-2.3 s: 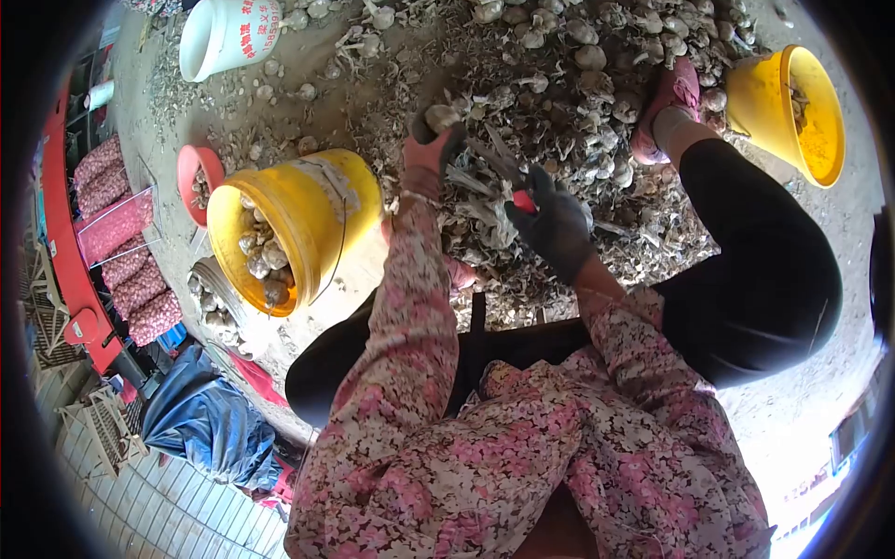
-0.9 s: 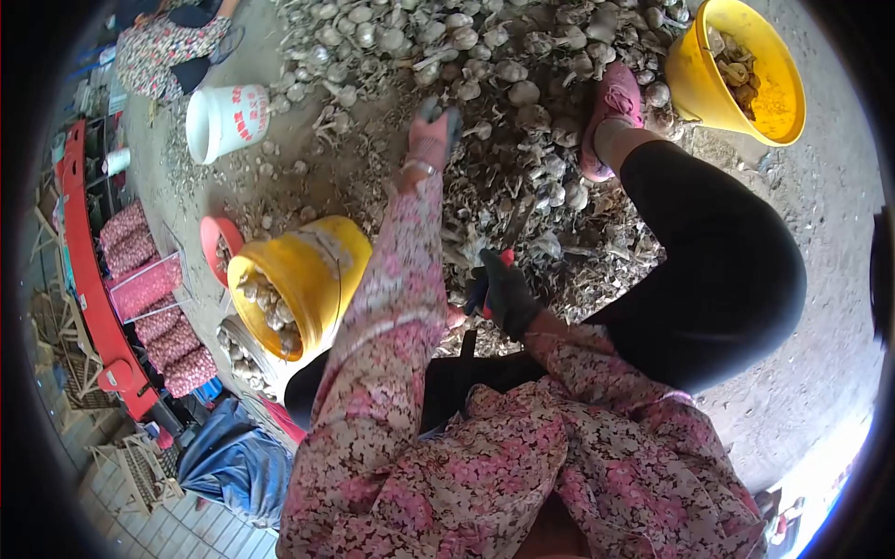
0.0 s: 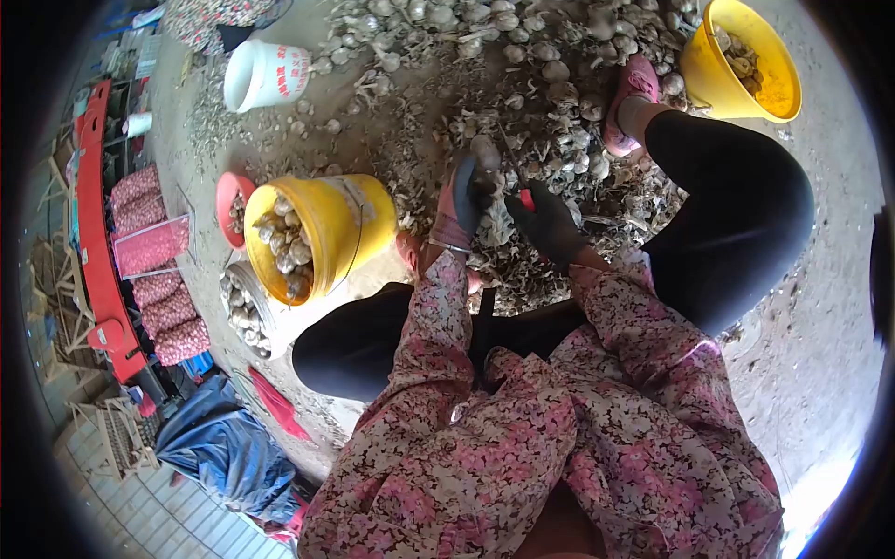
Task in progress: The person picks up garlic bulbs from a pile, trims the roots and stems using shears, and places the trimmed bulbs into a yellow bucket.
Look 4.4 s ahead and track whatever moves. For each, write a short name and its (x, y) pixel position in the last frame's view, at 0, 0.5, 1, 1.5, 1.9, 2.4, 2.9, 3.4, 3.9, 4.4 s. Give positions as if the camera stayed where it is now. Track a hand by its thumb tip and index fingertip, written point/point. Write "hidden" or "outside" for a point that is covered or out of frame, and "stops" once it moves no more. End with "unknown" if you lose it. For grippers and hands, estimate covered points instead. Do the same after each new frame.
red-handled shears: (523, 193) (483, 226) (490, 220) (505, 223) (532, 222) (526, 205) (494, 225) (502, 224) (491, 223) (509, 187)
garlic bulb: (484, 152) (421, 203) (445, 198) (458, 219) hidden hidden hidden hidden hidden hidden
garlic bulb: hidden hidden hidden hidden hidden (473, 186) (445, 206) (458, 204) (448, 200) (294, 250)
left hand: (476, 163)/(486, 156) (432, 216)/(419, 194) (467, 212)/(430, 186) (472, 236)/(448, 201) (374, 210)/(378, 204) (488, 190)/(475, 180) (456, 221)/(424, 189) (464, 215)/(445, 191) (429, 201)/(453, 195) (299, 255)/(303, 236)
right hand: (510, 201)/(523, 196) (484, 245)/(495, 213) (498, 238)/(504, 197) (508, 233)/(518, 226) (511, 233)/(517, 247) (509, 215)/(519, 218) (500, 243)/(507, 213) (497, 238)/(509, 238) (485, 236)/(491, 213) (496, 200)/(513, 205)

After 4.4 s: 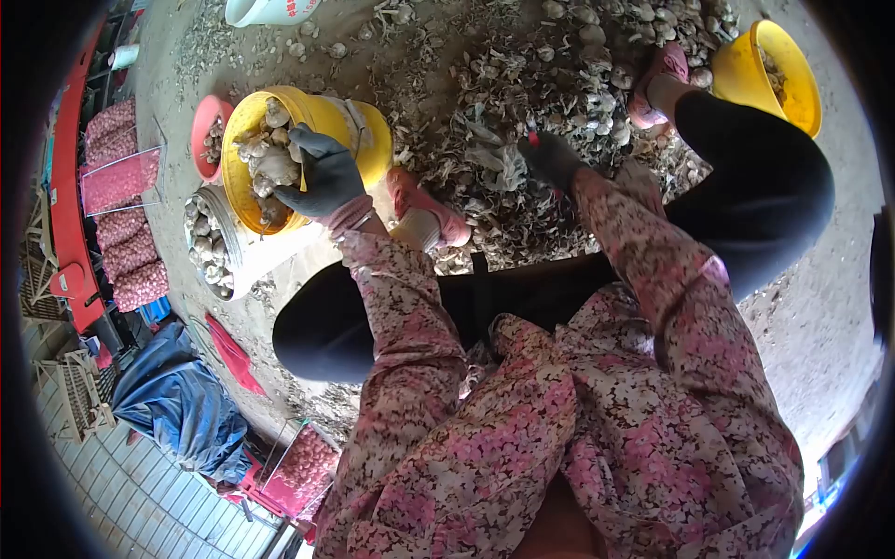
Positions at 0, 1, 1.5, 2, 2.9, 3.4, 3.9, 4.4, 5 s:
red-handled shears: (531, 136) (579, 151) (555, 146) (550, 167) (529, 172) (535, 164) (560, 181) (548, 173) (529, 144)
garlic bulb: hidden (511, 72) (521, 95) (423, 152) (468, 158) (468, 152) hidden hidden hidden
garlic bulb: (596, 57) (596, 57) (596, 57) (596, 57) (596, 57) (596, 57) (596, 57) (576, 63) (479, 119)
left hand: (282, 172)/(291, 148) (523, 83)/(501, 70) (523, 105)/(511, 84) (437, 145)/(437, 136) (485, 177)/(457, 129) (473, 167)/(449, 130) (510, 56)/(510, 57) (579, 75)/(564, 56) (490, 142)/(469, 102)
right hand: (517, 146)/(531, 156) (554, 154)/(553, 171) (540, 155)/(553, 152) (525, 171)/(525, 188) (541, 188)/(537, 153) (531, 180)/(538, 183) (540, 167)/(523, 185) (530, 163)/(520, 166) (536, 164)/(546, 124)

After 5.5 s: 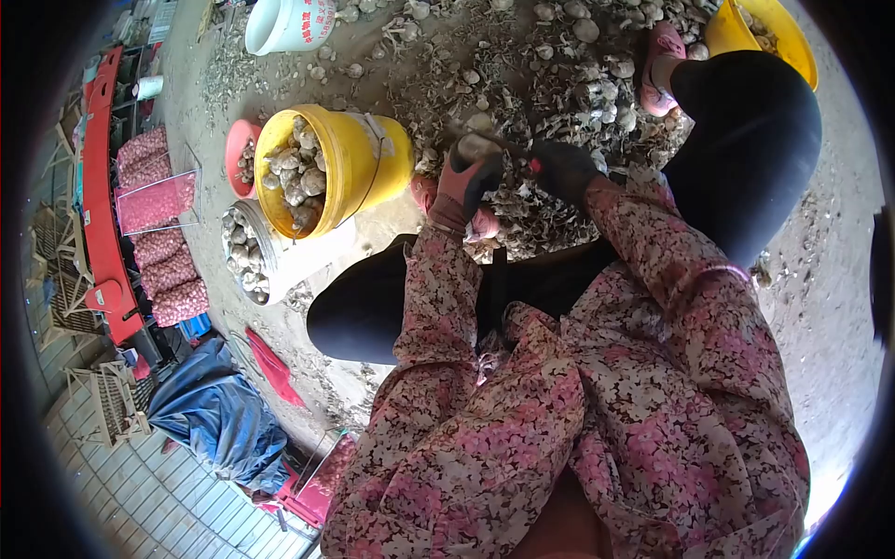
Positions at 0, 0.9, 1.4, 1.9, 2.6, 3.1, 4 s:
red-handled shears: (529, 158) (537, 146) (573, 107) (649, 59) (602, 100) (550, 154) (545, 154)
garlic bulb: (477, 147) (465, 158) (335, 174) hidden hidden hidden hidden
garlic bulb: hidden hidden hidden hidden (553, 77) (495, 118) (492, 131)
left hand: (490, 155)/(486, 142) (475, 175)/(458, 141) (352, 179)/(340, 164) (393, 124)/(366, 109) (521, 125)/(536, 123) (487, 126)/(506, 117) (520, 145)/(479, 114)
right hand: (537, 171)/(537, 159) (511, 156)/(511, 166) (567, 124)/(571, 113) (648, 52)/(656, 43) (602, 114)/(600, 94) (539, 179)/(547, 162) (555, 171)/(557, 117)

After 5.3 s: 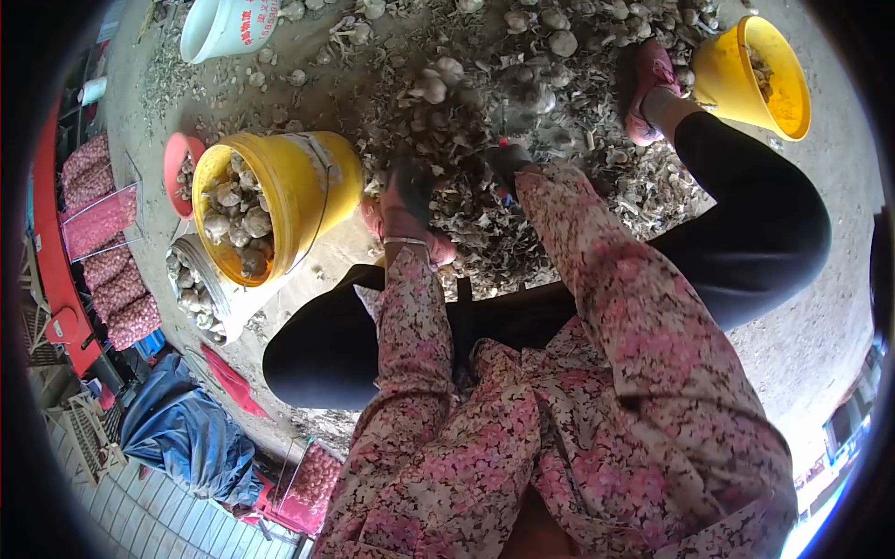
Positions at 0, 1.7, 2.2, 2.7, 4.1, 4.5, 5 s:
red-handled shears: (502, 144) (528, 179) (527, 162) (493, 196) (544, 160) (519, 157) (502, 202)
garlic bulb: hidden (472, 150) (475, 181) (426, 174) hidden hidden hidden
garlic bulb: hidden hidden hidden hidden (470, 103) (452, 132) (456, 172)
left hand: (398, 159)/(401, 150) (468, 162)/(475, 151) (462, 180)/(488, 170) (449, 181)/(412, 160) (483, 103)/(460, 103) (466, 141)/(443, 122) (475, 190)/(430, 161)
right hand: (488, 154)/(489, 161) (513, 199)/(516, 191) (495, 178)/(494, 170) (503, 208)/(508, 172) (517, 160)/(521, 172) (518, 174)/(535, 142) (505, 217)/(516, 186)

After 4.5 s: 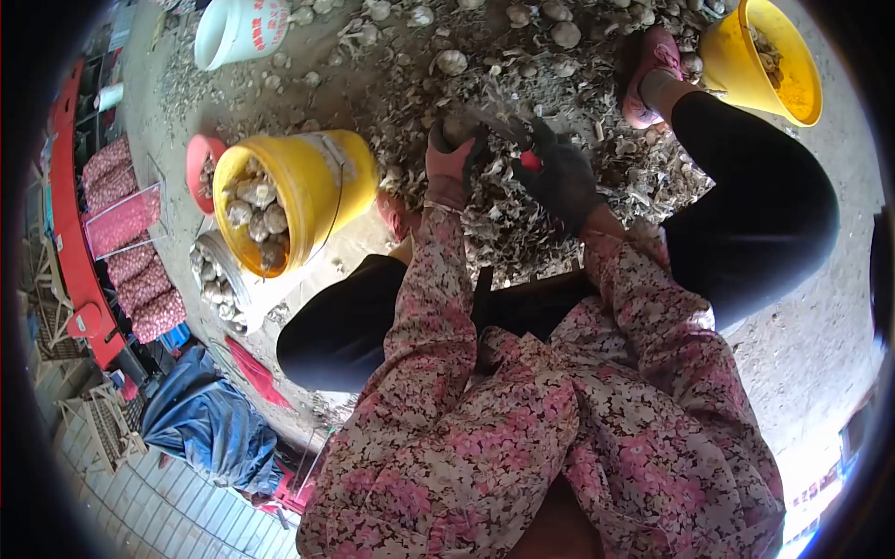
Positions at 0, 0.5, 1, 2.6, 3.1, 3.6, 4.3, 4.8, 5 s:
red-handled shears: (522, 148) (506, 193) (510, 183) (535, 161) (561, 177) (528, 171) (503, 176) (498, 182) (487, 192)
garlic bulb: (459, 126) (461, 165) (458, 178) (479, 182) (260, 241) hidden hidden hidden hidden
garlic bulb: (450, 61) (450, 61) (450, 61) (450, 61) (450, 61) (450, 71) (431, 137) (448, 182) (443, 186)
left hand: (472, 134)/(451, 117) (479, 182)/(435, 155) (481, 187)/(462, 170) (492, 203)/(476, 164) (278, 237)/(280, 216) (452, 76)/(426, 61) (422, 142)/(438, 130) (440, 192)/(440, 160) (415, 171)/(469, 175)
right hand: (520, 166)/(538, 133) (510, 208)/(520, 178) (524, 194)/(523, 181) (502, 165)/(498, 176) (555, 185)/(574, 188) (507, 177)/(508, 187) (485, 193)/(495, 180) (488, 208)/(495, 179) (481, 210)/(492, 189)

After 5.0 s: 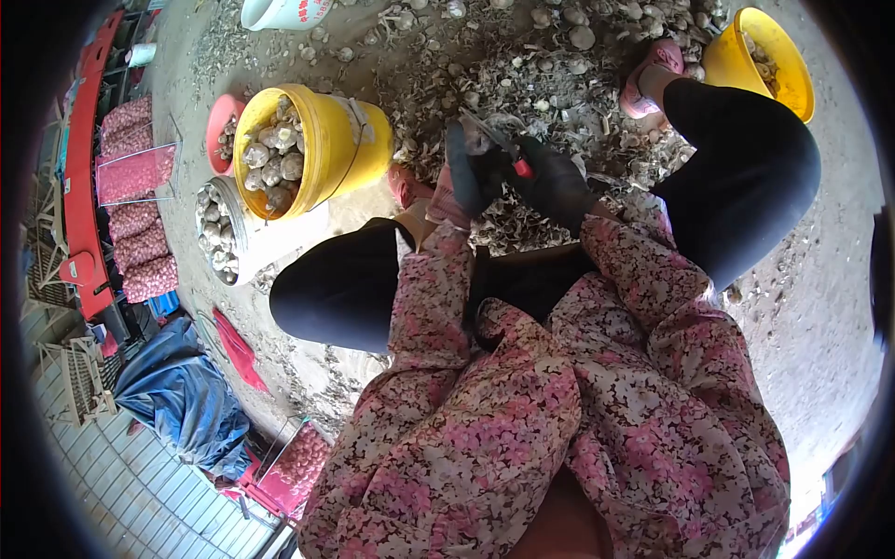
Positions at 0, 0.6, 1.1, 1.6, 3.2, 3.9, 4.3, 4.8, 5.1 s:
red-handled shears: (513, 155) (513, 158) (524, 168) (583, 152) (532, 143) (568, 145) (573, 158) (563, 163) (537, 147)
garlic bulb: (475, 137) (460, 137) (477, 154) (306, 138) hidden hidden hidden hidden hidden
garlic bulb: hidden hidden hidden hidden (488, 103) (387, 119) hidden hidden hidden
garlic bulb: (580, 38) (580, 38) (580, 38) (580, 38) (580, 38) (580, 38) (580, 38) (580, 59) (505, 50)
left hand: (451, 122)/(498, 136) (482, 152)/(450, 119) (492, 170)/(481, 147) (324, 150)/(328, 124) (486, 126)/(482, 84) (397, 135)/(397, 114) (484, 58)/(481, 52) (583, 65)/(574, 46) (527, 70)/(520, 53)
right hand: (506, 170)/(517, 154) (519, 174)/(528, 135) (539, 179)/(537, 165) (555, 157)/(556, 172) (521, 162)/(535, 126) (543, 153)/(543, 170) (548, 148)/(541, 163) (543, 152)/(540, 161) (517, 149)/(518, 147)

